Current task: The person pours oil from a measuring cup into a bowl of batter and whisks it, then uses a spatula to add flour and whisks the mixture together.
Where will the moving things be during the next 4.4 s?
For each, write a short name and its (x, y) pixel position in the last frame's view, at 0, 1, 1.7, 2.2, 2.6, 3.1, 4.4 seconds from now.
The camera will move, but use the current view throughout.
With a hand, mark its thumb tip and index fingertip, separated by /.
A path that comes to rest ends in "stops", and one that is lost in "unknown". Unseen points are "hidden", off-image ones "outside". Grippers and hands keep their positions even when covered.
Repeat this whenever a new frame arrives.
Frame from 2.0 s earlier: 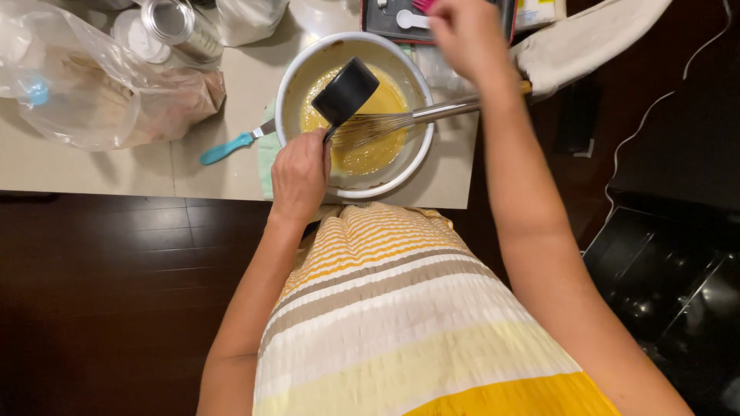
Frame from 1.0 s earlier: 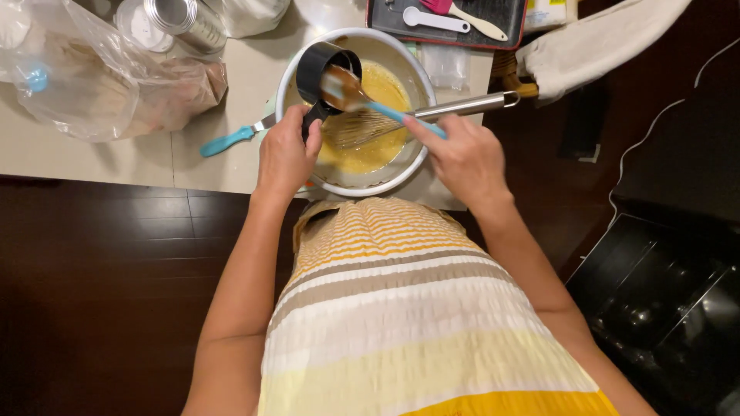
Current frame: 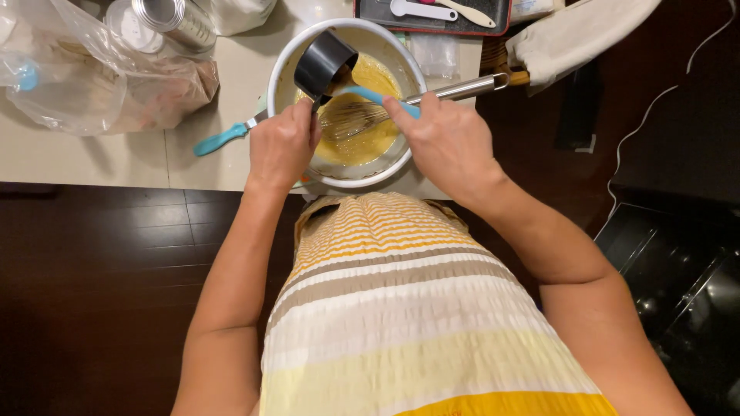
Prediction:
black measuring cup: (325, 67) (330, 60) (347, 62) (316, 69) (331, 57) (308, 58) (316, 67)
stained spatula with light blue handle: (370, 95) (372, 101) (384, 104) (420, 125) (394, 88) (409, 144) (415, 121)
left hand: (314, 117)/(307, 111) (312, 108)/(306, 96) (326, 105)/(319, 100) (300, 109)/(290, 99) (314, 103)/(306, 94) (291, 96)/(284, 89) (281, 100)/(287, 101)
right hand: (415, 125)/(388, 100) (420, 133)/(405, 108) (429, 144)/(407, 108) (478, 160)/(447, 135) (436, 126)/(422, 101) (457, 164)/(436, 146) (471, 141)/(459, 128)

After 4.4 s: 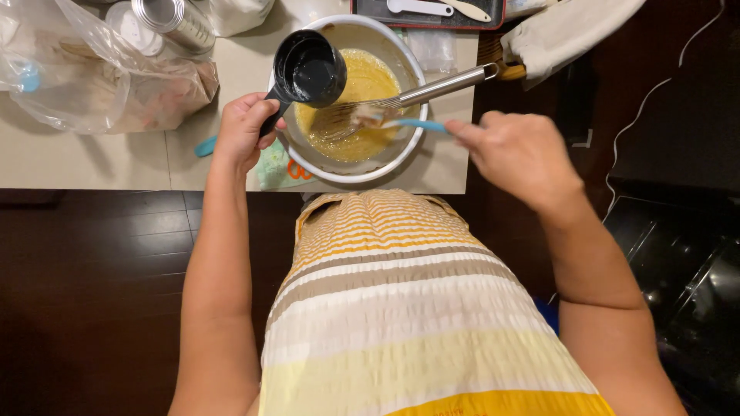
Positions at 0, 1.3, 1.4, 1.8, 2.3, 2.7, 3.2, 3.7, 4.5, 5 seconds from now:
black measuring cup: (309, 70) (313, 77) (313, 78) (325, 88) (320, 84) (328, 84) (294, 68) (319, 77) outside outside
stained spatula with light blue handle: (408, 122) (425, 94) (427, 92) (438, 90) (448, 87) (426, 108) (416, 121) (408, 114) outside outside
left hand: (274, 104)/(281, 105) (269, 108)/(274, 115) (270, 108)/(275, 114) (281, 113)/(287, 117) (274, 109)/(282, 113) (283, 108)/(286, 112) (259, 109)/(270, 111) (278, 113)/(286, 120) outside outside
right hand: (465, 140)/(452, 128) (503, 107)/(490, 91) (509, 104)/(495, 90) (518, 78)/(498, 77) (530, 83)/(511, 78) (501, 98)/(486, 89) (485, 137)/(475, 120) (457, 127)/(451, 114) (500, 4)/(492, 10) (477, 2)/outside

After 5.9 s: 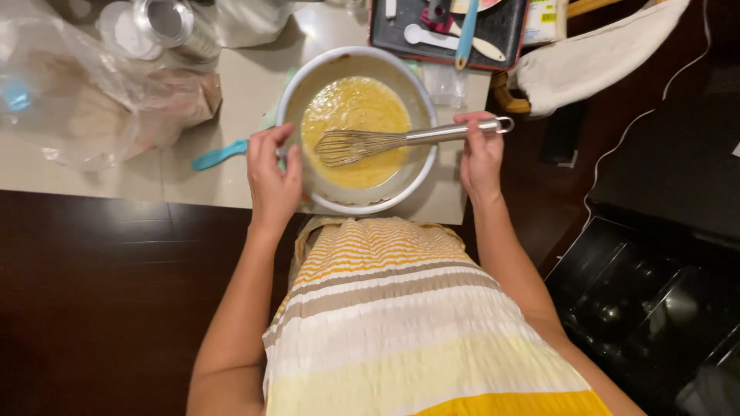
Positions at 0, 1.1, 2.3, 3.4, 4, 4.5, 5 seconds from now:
steel whisk: (414, 138) (429, 110) (408, 128) (410, 134) (426, 115) (405, 132) (389, 147)
left hand: (298, 148)/(292, 125) (289, 170)/(280, 140) (291, 167)/(283, 137) (290, 170)/(281, 140) (290, 169)/(282, 139) (292, 170)/(284, 139) (285, 174)/(277, 151)
right hand: (474, 124)/(469, 116) (511, 78)/(489, 103) (483, 75)/(472, 99) (506, 72)/(490, 99) (519, 65)/(496, 96) (509, 69)/(490, 100) (491, 92)/(479, 105)

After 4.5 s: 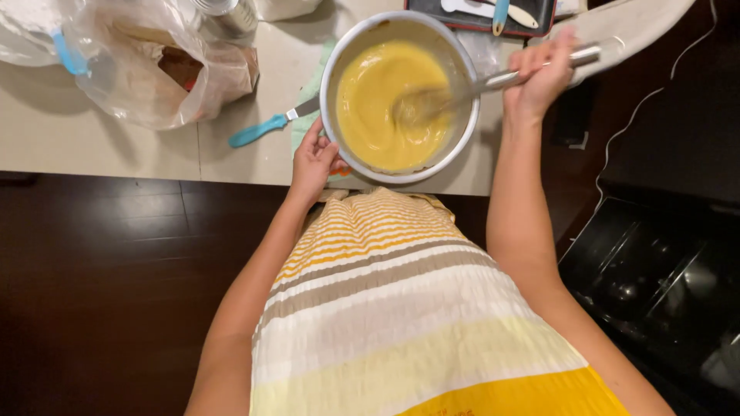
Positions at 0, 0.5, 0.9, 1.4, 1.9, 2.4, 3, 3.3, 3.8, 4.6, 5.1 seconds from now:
steel whisk: (490, 83) (469, 102) (487, 111) (535, 85) stops
metal mixing bowl of batter: (400, 97) (399, 94) (419, 100) (450, 96) (422, 98) (484, 88) stops
clear plastic bag of brown sugar: (164, 60) (164, 60) (203, 65) (299, 45) (331, 37) (270, 56) stops
translucent plastic bowl of flour: (29, 29) (29, 29) (29, 29) (29, 29) (29, 29) (29, 29) (97, 40) (254, 88) (315, 99) (333, 133) (277, 242)
bright blue silicone spatula: (68, 53) (68, 53) (68, 53) (68, 53) (68, 53) (68, 53) (68, 53) (68, 53) (68, 53) (319, 192) (328, 169)
offset metal spatula with teal handle: (276, 121) (276, 121) (276, 121) (276, 121) (276, 121) (276, 121) (276, 121) (276, 121) (381, 105) (374, 164) hidden
left hand: (337, 144)/(326, 114) (328, 149)/(320, 126) (249, 124)/(197, 99) (315, 101)/(271, 70) (323, 83)/(293, 46) (202, 80)/(194, 70) (144, 80)/(117, 66) (223, 143)/(204, 118) (268, 151)/(262, 122) (303, 159)/(306, 149) (281, 197)/(222, 151)
right hand: (564, 30)/(541, 63) (541, 56)/(527, 71) (520, 94)/(522, 83) (505, 123)/(503, 114) (485, 141)/(478, 124) (490, 152)/(485, 153) (446, 159)/(439, 146) (411, 163)/(402, 158) (358, 138)/(352, 126) (306, 208)/(320, 173) (373, 189)/(355, 153)

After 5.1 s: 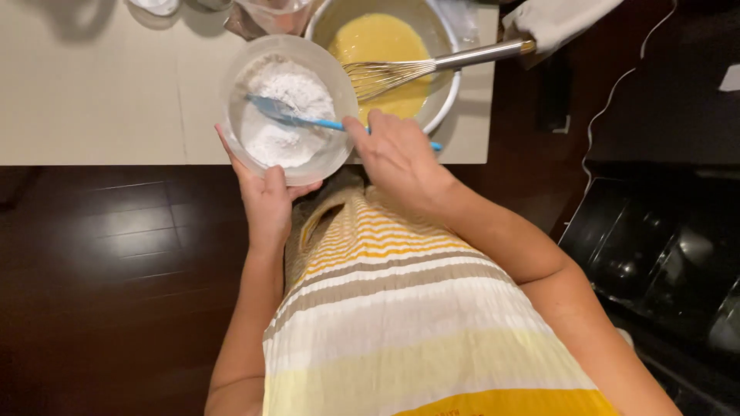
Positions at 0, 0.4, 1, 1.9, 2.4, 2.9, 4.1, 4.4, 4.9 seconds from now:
translucent plastic bowl of flour: (289, 110) (333, 93) (345, 77) (276, 92) (292, 99) (310, 107) (249, 122) (251, 123) (241, 93)
bright blue silicone spatula: (326, 124) (386, 79) (385, 121) (390, 66) (345, 74) (355, 132) (413, 78) (306, 120) (283, 110)
left hand: (280, 170)/(219, 127) (306, 147)/(258, 88) (316, 129)/(266, 70) (265, 149)/(204, 97) (273, 148)/(218, 94) (290, 156)/(241, 100) (235, 172)/(189, 127) (233, 166)/(203, 126) (228, 139)/(206, 110)
right hand: (371, 157)/(351, 120) (436, 80)/(418, 67) (413, 133)/(403, 118) (437, 103)/(427, 82) (410, 90)/(386, 79) (387, 141)/(375, 127) (448, 108)/(444, 92) (362, 137)/(353, 121) (319, 130)/(317, 105)

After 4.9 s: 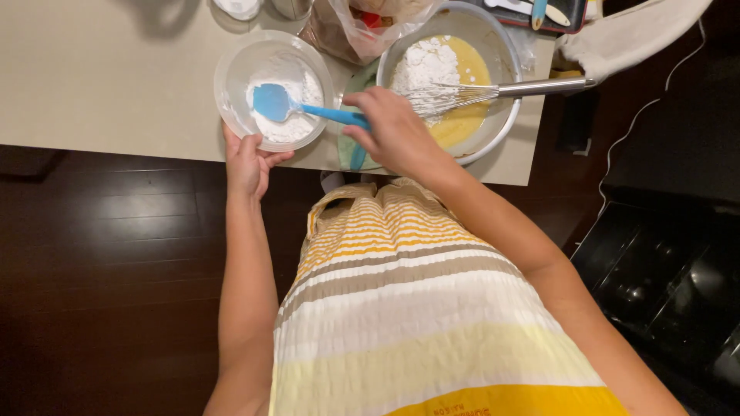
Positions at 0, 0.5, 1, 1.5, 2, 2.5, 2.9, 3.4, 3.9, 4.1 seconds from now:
steel whisk: (498, 90) (498, 90) (518, 86) (492, 92) (505, 108) (483, 105) (510, 95) (488, 105) (495, 90) (511, 91)
metal mixing bowl of batter: (449, 84) (449, 84) (446, 72) (431, 84) (420, 94) (421, 96) stops
translucent plastic bowl of flour: (274, 91) (230, 99) stops
bright blue silicone spatula: (314, 111) (273, 120) stops
left hand: (257, 135)/(237, 105) (324, 182)/(329, 177) (352, 136)/(343, 106) stops
right hand: (351, 133)/(351, 108) (547, 108)/(545, 108) (561, 80)/(533, 91) (505, 76)/(489, 88) (559, 75)/(539, 92) (550, 64)/(530, 88) (564, 52)/(544, 77) (540, 50)/(526, 72) (561, 52)/(538, 71) (568, 51)/(544, 71)

